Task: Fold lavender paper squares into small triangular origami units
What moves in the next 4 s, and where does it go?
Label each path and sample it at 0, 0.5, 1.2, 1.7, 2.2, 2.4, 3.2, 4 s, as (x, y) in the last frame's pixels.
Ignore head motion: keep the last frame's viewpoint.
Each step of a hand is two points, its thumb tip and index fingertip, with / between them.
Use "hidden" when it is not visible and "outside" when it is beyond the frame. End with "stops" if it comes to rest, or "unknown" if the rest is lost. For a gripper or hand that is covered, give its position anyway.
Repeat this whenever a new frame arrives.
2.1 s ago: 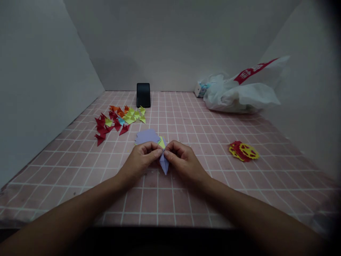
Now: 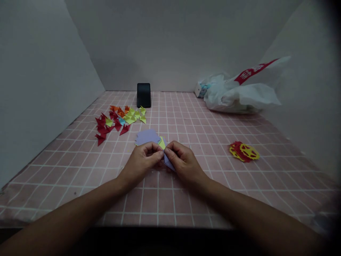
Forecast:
folded lavender paper: (168, 161) (166, 160) (161, 153) (160, 153) (162, 153) stops
left hand: (167, 153)/(162, 155) (166, 154)/(164, 155) (164, 153)/(164, 150) (165, 154)/(164, 148) (162, 151)/(161, 150) (162, 151)/(161, 151) (158, 153)/(162, 153) (162, 149)/(163, 157)
right hand: (164, 151)/(166, 157) (166, 151)/(167, 153) (165, 152)/(169, 152) (166, 151)/(170, 152) (166, 150)/(170, 152) (166, 150)/(170, 152) (166, 148)/(168, 153) (167, 150)/(165, 154)

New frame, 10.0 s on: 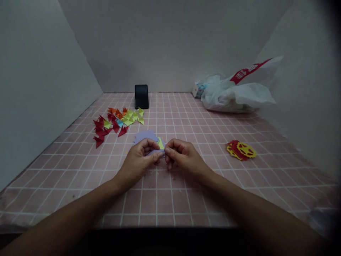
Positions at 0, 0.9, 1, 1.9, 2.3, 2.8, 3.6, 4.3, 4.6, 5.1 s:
left hand: (163, 153)/(158, 150) (162, 150)/(159, 143) (161, 148)/(160, 142) (161, 149)/(161, 157) (159, 150)/(160, 153) (158, 151)/(161, 152) (163, 152)/(161, 148) (160, 152)/(162, 154) (160, 153)/(162, 151) (158, 152)/(161, 154)
right hand: (162, 149)/(167, 154) (165, 145)/(169, 155) (165, 145)/(169, 154) (163, 147)/(167, 156) (169, 140)/(166, 151) (167, 146)/(167, 148) (163, 152)/(167, 154) stops

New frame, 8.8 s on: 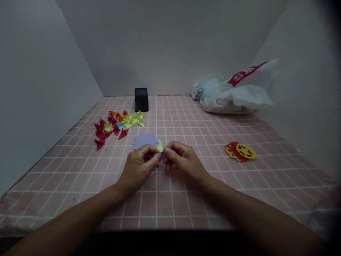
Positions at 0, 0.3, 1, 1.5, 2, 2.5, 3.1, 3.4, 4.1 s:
left hand: (161, 154)/(161, 158) (160, 155)/(162, 157) (162, 154)/(160, 158) (162, 150)/(158, 156) (162, 152)/(160, 153) (157, 146)/(157, 154) (158, 148)/(157, 157) (160, 150)/(157, 157) (161, 150)/(158, 157)
right hand: (163, 148)/(164, 156) (162, 151)/(165, 156) (163, 152)/(164, 156) (165, 146)/(170, 153) (168, 143)/(171, 150) (167, 145)/(171, 151) (159, 152)/(165, 158) (160, 150)/(164, 156) (161, 151)/(167, 156)

